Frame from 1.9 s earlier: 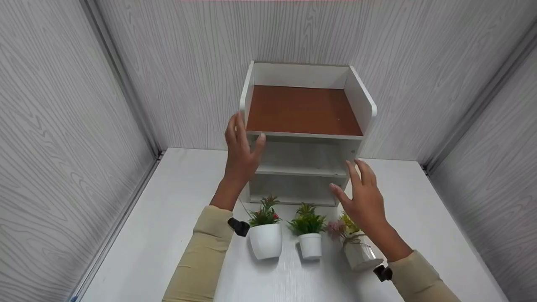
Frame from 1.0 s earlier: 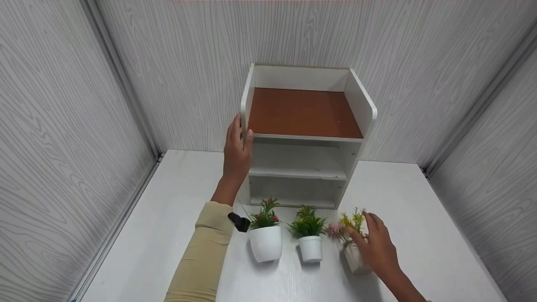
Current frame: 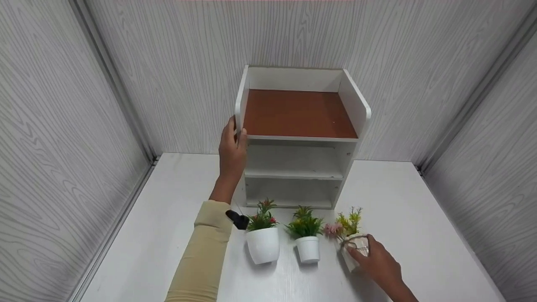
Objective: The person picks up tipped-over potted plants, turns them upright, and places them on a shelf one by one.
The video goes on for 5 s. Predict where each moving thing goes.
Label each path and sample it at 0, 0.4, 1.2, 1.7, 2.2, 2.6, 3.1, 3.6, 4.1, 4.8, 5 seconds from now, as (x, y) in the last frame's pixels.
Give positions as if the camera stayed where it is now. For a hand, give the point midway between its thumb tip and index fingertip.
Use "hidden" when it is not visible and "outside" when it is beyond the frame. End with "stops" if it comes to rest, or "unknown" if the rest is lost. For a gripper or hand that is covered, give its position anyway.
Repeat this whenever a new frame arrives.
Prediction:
textured cream pot with pink and yellow flowers: (354, 247) (354, 246) (346, 236) (344, 235) (345, 236) (346, 237) (352, 246) (352, 248) (353, 244) (349, 237) (349, 238)

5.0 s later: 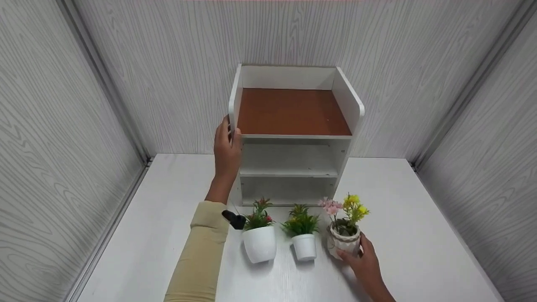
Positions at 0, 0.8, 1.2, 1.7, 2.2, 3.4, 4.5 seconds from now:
textured cream pot with pink and yellow flowers: (345, 235) (345, 235) (345, 235) (346, 235) (347, 234) (350, 231) (349, 203)
right hand: (345, 235) (343, 233) (342, 229) (349, 227) (345, 225) (350, 223) (351, 196)

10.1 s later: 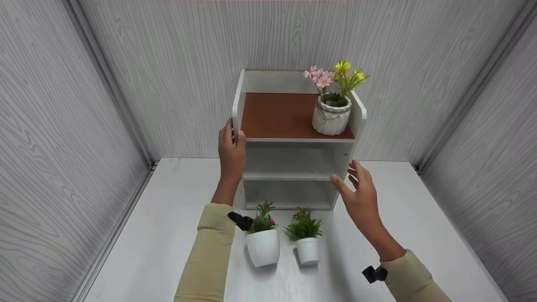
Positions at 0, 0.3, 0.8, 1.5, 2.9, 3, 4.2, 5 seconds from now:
right hand: (339, 164) (337, 179) (327, 204) (311, 234) (312, 229) (311, 230) (311, 237) (311, 232)

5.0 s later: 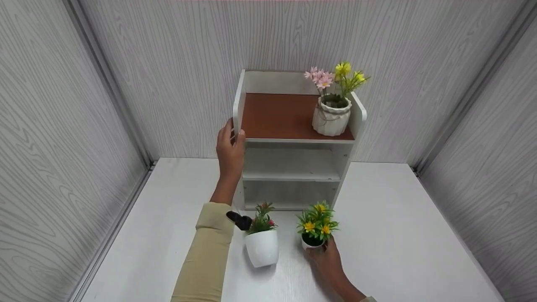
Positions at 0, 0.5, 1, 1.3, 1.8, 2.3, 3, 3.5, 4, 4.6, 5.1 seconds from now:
small white pot with yellow flowers: (314, 237) (314, 236) (313, 236) (313, 235) (312, 234) (310, 230) (310, 189) (304, 154) (294, 130) (292, 121) (291, 115)
right hand: (310, 233) (312, 235) (311, 234) (312, 233) (311, 231) (308, 225) (309, 188) (302, 154) (292, 130) (292, 118) (289, 112)

